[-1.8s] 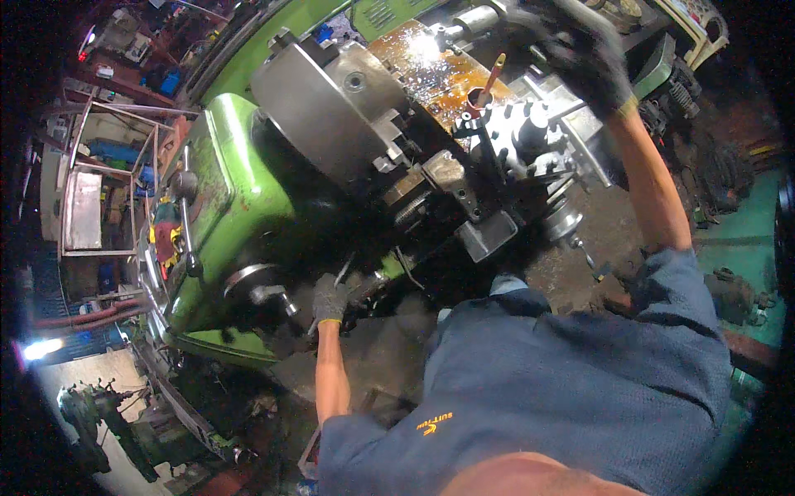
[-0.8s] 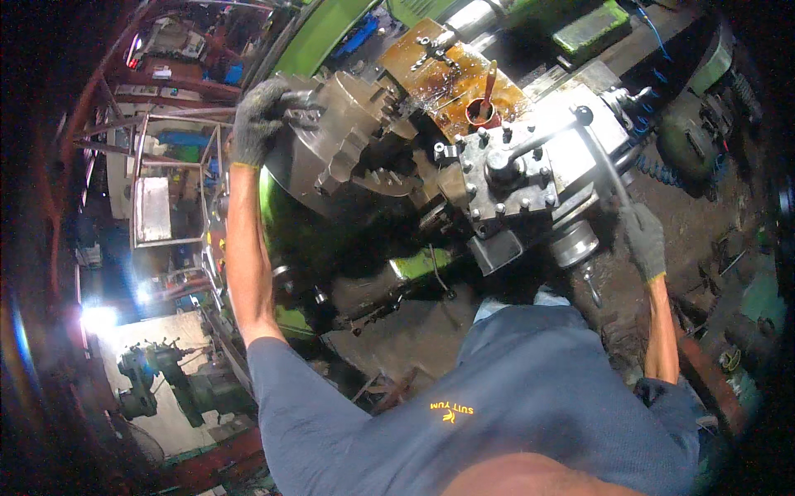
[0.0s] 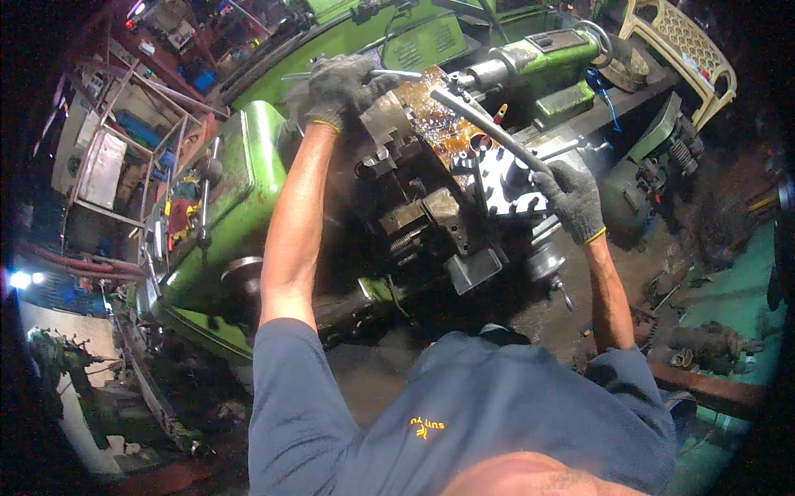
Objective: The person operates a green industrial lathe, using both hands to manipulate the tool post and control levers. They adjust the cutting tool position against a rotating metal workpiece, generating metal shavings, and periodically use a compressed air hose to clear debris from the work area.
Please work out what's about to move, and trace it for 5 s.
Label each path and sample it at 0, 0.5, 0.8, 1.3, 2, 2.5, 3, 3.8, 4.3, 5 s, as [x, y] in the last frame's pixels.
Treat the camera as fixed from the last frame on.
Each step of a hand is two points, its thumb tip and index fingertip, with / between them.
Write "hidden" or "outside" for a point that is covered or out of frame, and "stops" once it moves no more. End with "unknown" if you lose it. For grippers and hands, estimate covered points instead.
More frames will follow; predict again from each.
T-handle chuck key: [363, 74] [347, 79] [326, 78] [313, 64] [326, 70] [373, 52] [337, 56] [353, 68] [366, 68] [359, 72]
steel extension pipe: [493, 131] [465, 98] [462, 71] [445, 25] [372, 35] [577, 144] [556, 172] [551, 189] stops
left hand: [398, 83]/[366, 76] [408, 88]/[380, 76] [350, 77]/[331, 76] [305, 47]/[293, 64] [315, 87]/[309, 92] [440, 136]/[435, 118] [326, 69]/[324, 53] [340, 67]/[340, 52] [353, 70]/[352, 55] [348, 75]/[346, 62]
right hand: [536, 176]/[540, 174] [544, 132]/[561, 124] [549, 83]/[551, 75] [507, 24]/[510, 20] outside [599, 186]/[602, 184] [566, 206]/[571, 211] [455, 89]/[457, 85] [428, 120]/[428, 118] [443, 126]/[441, 118]

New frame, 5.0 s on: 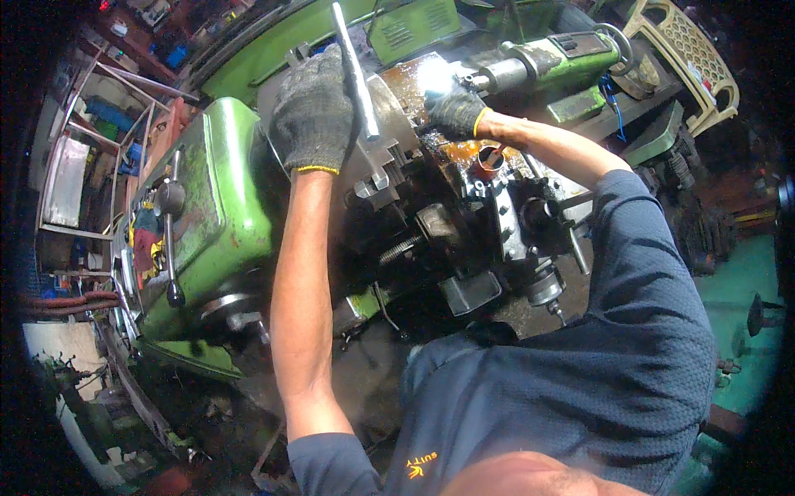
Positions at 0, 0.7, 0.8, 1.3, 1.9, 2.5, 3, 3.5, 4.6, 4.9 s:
T-handle chuck key: [355, 72] [351, 62] [359, 57] [285, 84] [285, 82] [303, 75] [301, 78] [291, 71] [278, 72] [302, 61]
small steel sleeve nut: hidden [632, 136] [651, 202] [605, 216] hidden hidden hidden hidden hidden hidden
small steel sleeve nut: hidden hidden hidden hidden hidden hidden [576, 39] [616, 141] [607, 190] [614, 166]
left hand: [340, 75]/[338, 57] [332, 73]/[333, 55] [351, 72]/[345, 50] [305, 91]/[289, 77] [303, 98]/[287, 80] [317, 97]/[307, 77] [313, 96]/[301, 81] [300, 88]/[280, 55] [293, 81]/[280, 73] [332, 61]/[325, 70]
right hand: [445, 129]/[443, 119] [636, 154]/[639, 151] [648, 215]/[650, 211] [609, 214]/[609, 218] [614, 101]/[611, 98] [563, 42]/[564, 37] [567, 41]/[581, 33] [611, 147]/[621, 134] [620, 189]/[611, 185] [628, 162]/[617, 164]

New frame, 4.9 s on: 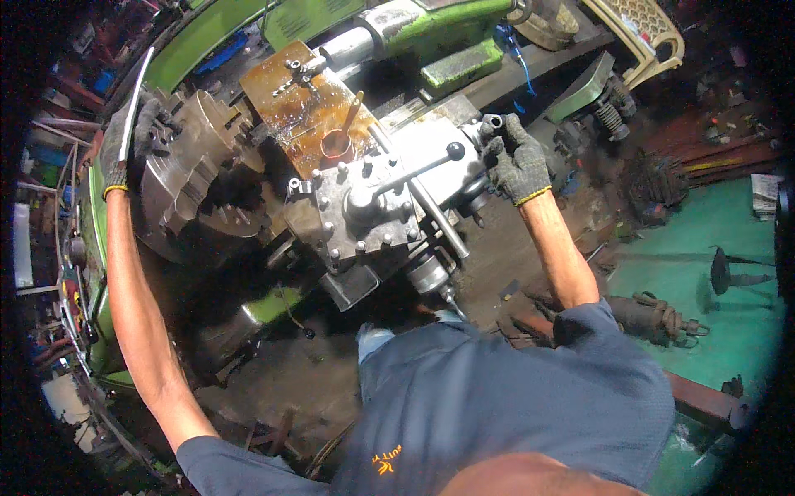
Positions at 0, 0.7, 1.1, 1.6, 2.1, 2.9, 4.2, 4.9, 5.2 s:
T-handle chuck key: [133, 109] [158, 106] [167, 104] [163, 110] [154, 115] [174, 52] [149, 107] [161, 97] [166, 110]
steel extension pipe: [420, 192] [420, 192] [420, 192] [420, 192] [420, 192] [420, 192] [420, 192] [420, 192] [412, 178]
small steel sleeve nut: [494, 123] [291, 65] hidden hidden hidden hidden hidden hidden hidden
left hand: [155, 101]/[157, 107] [167, 110]/[153, 108] [153, 108]/[153, 105] [152, 112]/[149, 108] [135, 111]/[140, 96] [173, 65]/[186, 47] [214, 27]/[211, 27] [159, 109]/[155, 104] [159, 127]/[156, 122]
right hand: [513, 115]/[497, 120] [305, 74]/[296, 66] [273, 107]/[263, 110] [268, 118]/[263, 113] [266, 119]/[261, 115] [265, 117]/[262, 115] [275, 107]/[273, 106] [470, 199]/[479, 199] [447, 212]/[454, 220]

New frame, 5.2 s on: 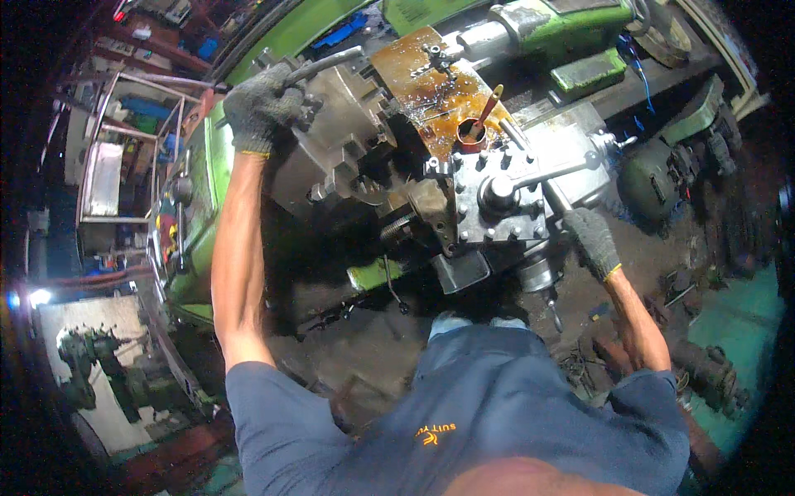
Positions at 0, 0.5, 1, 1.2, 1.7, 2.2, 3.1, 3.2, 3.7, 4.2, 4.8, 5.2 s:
T-handle chuck key: [304, 72] [306, 104] [283, 114] [291, 111] [285, 106] [284, 87] [308, 67] [297, 72] [292, 71] [314, 108] [337, 278] [331, 280]
steel extension pipe: [544, 177] [515, 111] [478, 83] [463, 60] [423, 63] [431, 103] [426, 147] [411, 153] [565, 222] [598, 253] [572, 210] [562, 201]
left hand: [296, 87]/[293, 82] [311, 100]/[303, 102] [313, 97]/[307, 96] [314, 96]/[307, 96] [319, 88]/[313, 87] [331, 73]/[331, 70] [355, 69]/[362, 53] [342, 68]/[343, 59] [319, 67]/[316, 58] [324, 99]/[321, 94] [350, 275]/[346, 271] [336, 282]/[332, 281]
right hand: [568, 217]/[572, 226] [585, 132]/[586, 135] [563, 109]/[569, 105] [556, 69]/[560, 52] [505, 65]/[500, 45] [515, 127]/[556, 138] [517, 206]/[545, 195] [498, 205]/[528, 207] [598, 269]/[614, 280] [592, 278]/[597, 291] [585, 240]/[590, 254] [576, 213]/[580, 213]

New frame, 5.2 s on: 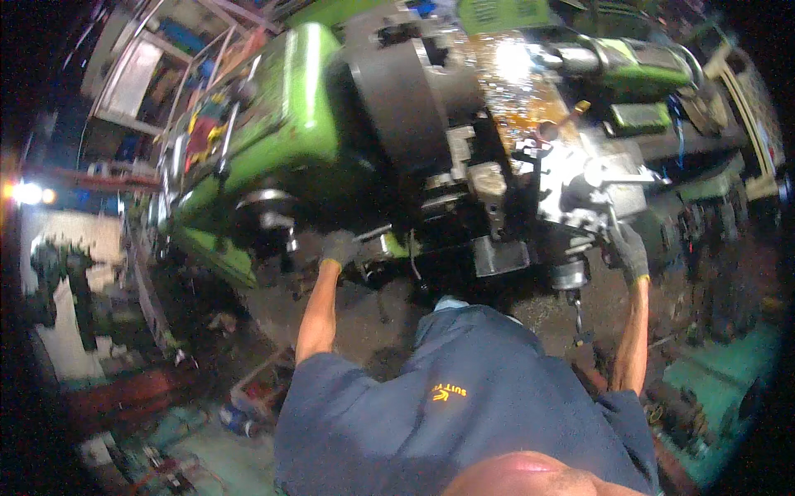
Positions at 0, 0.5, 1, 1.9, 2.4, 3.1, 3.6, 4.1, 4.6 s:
T-handle chuck key: [356, 239] [350, 244] [343, 250] stops
steel extension pipe: [611, 211] [595, 180] [597, 189] [601, 204] stops
wooden-handled oil brush: [570, 118] [570, 118] [570, 118] [570, 118] [570, 118] [570, 118] [569, 122] [576, 117] [592, 107]
gear lever with black knob: [231, 130] [231, 130] [245, 105] [292, 110] stops
left hand: [360, 243]/[354, 242] [335, 231]/[330, 222] [290, 93]/[286, 112] [417, 261]/[409, 257] [429, 320]/[423, 316] [462, 267]/[455, 263] [567, 166]/[560, 163] stops
right hand: [610, 229]/[610, 232] [613, 228]/[608, 224] [618, 226]/[614, 226] [579, 373]/[582, 373] [577, 332]/[577, 333] [665, 180]/[665, 177] [549, 121]/[544, 112] [550, 120]/[538, 109] [568, 94]/[564, 97]

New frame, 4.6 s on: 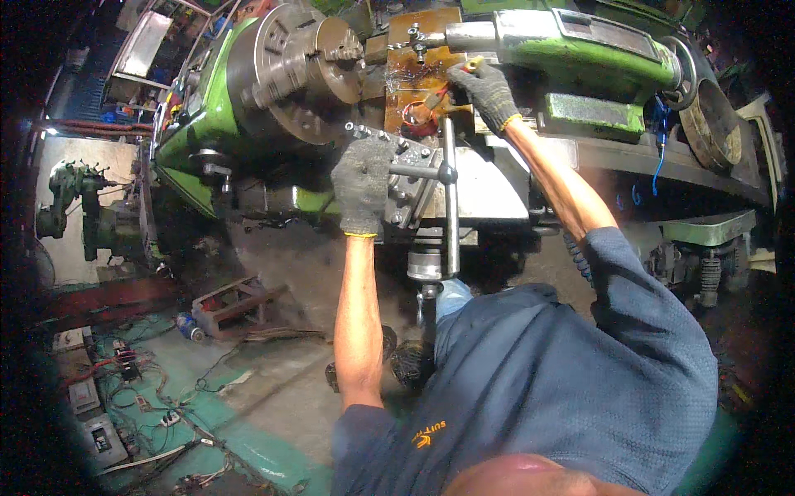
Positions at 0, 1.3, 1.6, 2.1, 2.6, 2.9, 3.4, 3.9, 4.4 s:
wooden-handled oil brush: [447, 87] [381, 50] [369, 52] [369, 49] [369, 48] [371, 46] [420, 93] [431, 99] [431, 99]
left hand: [382, 151]/[384, 145] [405, 150]/[401, 159] [404, 152]/[400, 160] [405, 155]/[402, 162] [405, 154]/[401, 162] [404, 155]/[402, 161] [404, 152]/[398, 161] [392, 157]/[395, 154] [367, 172]/[368, 164]
right hand: [449, 73]/[453, 77] [411, 39]/[413, 33] [396, 45]/[396, 40] [395, 41]/[396, 36] [391, 40]/[392, 34] [383, 41]/[384, 33] [438, 73]/[443, 74] [504, 96]/[517, 85] [651, 120]/[648, 119]

